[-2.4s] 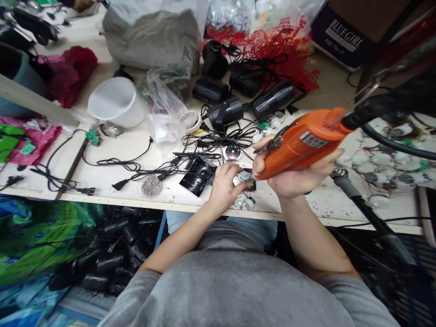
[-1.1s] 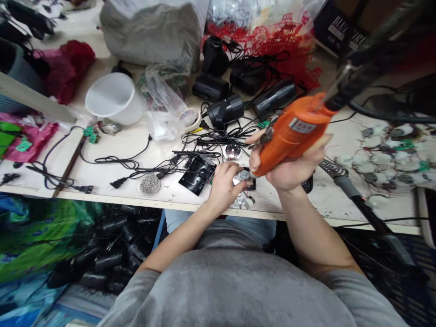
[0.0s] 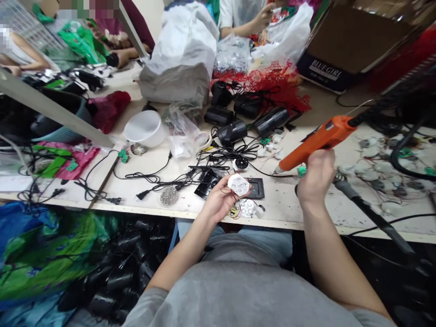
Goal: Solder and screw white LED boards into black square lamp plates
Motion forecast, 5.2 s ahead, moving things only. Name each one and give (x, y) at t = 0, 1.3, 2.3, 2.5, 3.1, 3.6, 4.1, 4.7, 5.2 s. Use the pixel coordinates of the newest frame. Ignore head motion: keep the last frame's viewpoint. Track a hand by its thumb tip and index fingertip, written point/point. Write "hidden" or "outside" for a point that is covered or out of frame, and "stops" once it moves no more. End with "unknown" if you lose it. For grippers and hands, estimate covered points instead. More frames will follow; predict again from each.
white LED board with wires: (238, 185) (287, 110) hidden hidden hidden hidden hidden hidden hidden
white LED board with wires: (248, 209) (248, 209) (248, 209) (248, 209) (248, 209) (248, 207) (259, 208) (256, 185) (253, 189)
black tweezers: (202, 167) hidden outside outside hidden hidden hidden hidden hidden
left hand: (235, 190)/(236, 176) (220, 155)/(222, 148) outside outside unknown
right hand: (314, 154)/(299, 146) (267, 131)/(288, 94) (182, 213)/(183, 197) (197, 215)/(198, 205) (268, 204)/(269, 204) (251, 212)/(257, 202) (271, 215)/(266, 211) (268, 206)/(256, 199) (337, 195)/(358, 186)

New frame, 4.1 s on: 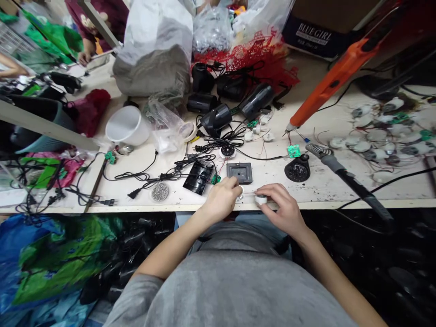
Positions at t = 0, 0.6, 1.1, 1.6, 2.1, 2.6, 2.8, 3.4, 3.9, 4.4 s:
black and grey soldering iron: (349, 180) (349, 180) (349, 179) (380, 223) (279, 203) (286, 197) (280, 199) (272, 199) (248, 181) (245, 184)
white LED board with wires: (248, 193) (243, 171) (240, 175) (239, 176) (234, 175) (235, 172) (235, 172) (235, 172) (231, 172) (228, 172)
left hand: (236, 193)/(240, 194) (238, 178)/(240, 181) (236, 187)/(243, 186) (234, 184)/(238, 184) (230, 182)/(232, 186) (233, 182)/(235, 183) (232, 184)/(235, 184) (232, 183)/(234, 185) stops
right hand: (259, 199)/(254, 196) (257, 191)/(244, 185) (321, 171)/(343, 158) (349, 205)/(360, 187) (263, 194)/(260, 179) (268, 189)/(263, 182) (260, 191)/(256, 187) (257, 188)/(252, 175) (241, 174)/(237, 163) (235, 177)/(233, 166)

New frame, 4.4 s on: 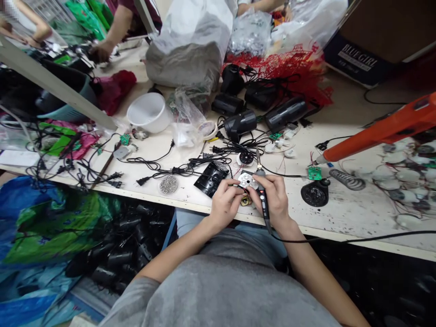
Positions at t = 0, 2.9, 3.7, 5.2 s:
black and grey soldering iron: (263, 196) hidden (311, 250) (399, 214)
white LED board with wires: (247, 181) (173, 157) (249, 183) (249, 184)
left hand: (243, 193)/(245, 194) (176, 174)/(174, 177) (243, 193)/(244, 197) (241, 194)/(243, 197)

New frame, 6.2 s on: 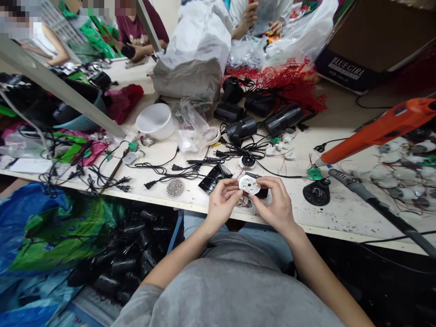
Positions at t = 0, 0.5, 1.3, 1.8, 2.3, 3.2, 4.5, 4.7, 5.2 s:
orange electric screwdriver: (378, 130) (378, 130) (378, 130) (352, 127) (336, 165) (358, 165) (342, 141) (341, 134) (341, 134)
white LED board with wires: (249, 184) (244, 182) (240, 180) (235, 183) (233, 185) (256, 184) (258, 189) (255, 190) (268, 177)
left hand: (243, 192)/(237, 182) (243, 186)/(235, 176) (249, 190)/(235, 174) (242, 195)/(226, 175) (234, 190)/(230, 178) (254, 189)/(251, 174) (245, 193)/(254, 198) (245, 195)/(252, 200) (186, 175)/(188, 174)
right hand: (252, 191)/(255, 182) (247, 189)/(251, 180) (264, 188)/(283, 176) (310, 138)/(350, 123) (293, 173)/(308, 157) (389, 185)/(324, 150) (319, 164)/(332, 150) (273, 194)/(282, 175) (265, 179)/(266, 174)

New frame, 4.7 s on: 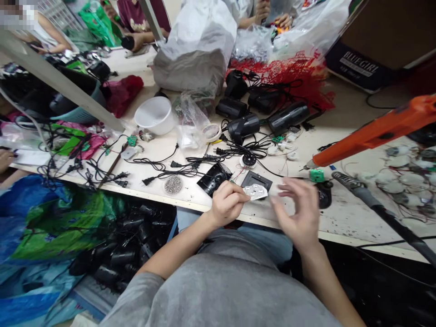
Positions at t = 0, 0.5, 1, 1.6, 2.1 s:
white LED board with wires: (255, 192) (270, 179) (291, 172) (270, 169) (282, 171)
black power cord with plug: (232, 151) (232, 151) (232, 151) (220, 154) (186, 137)
left hand: (244, 196)/(252, 202) (185, 172)/(188, 171) (187, 174)/(190, 166) (199, 158)/(209, 157) (173, 141)/(174, 134)
right hand: (274, 195)/(284, 177) (267, 181)/(268, 175) (281, 173)/(291, 171) (266, 172)/(273, 166) (273, 174)/(286, 166)

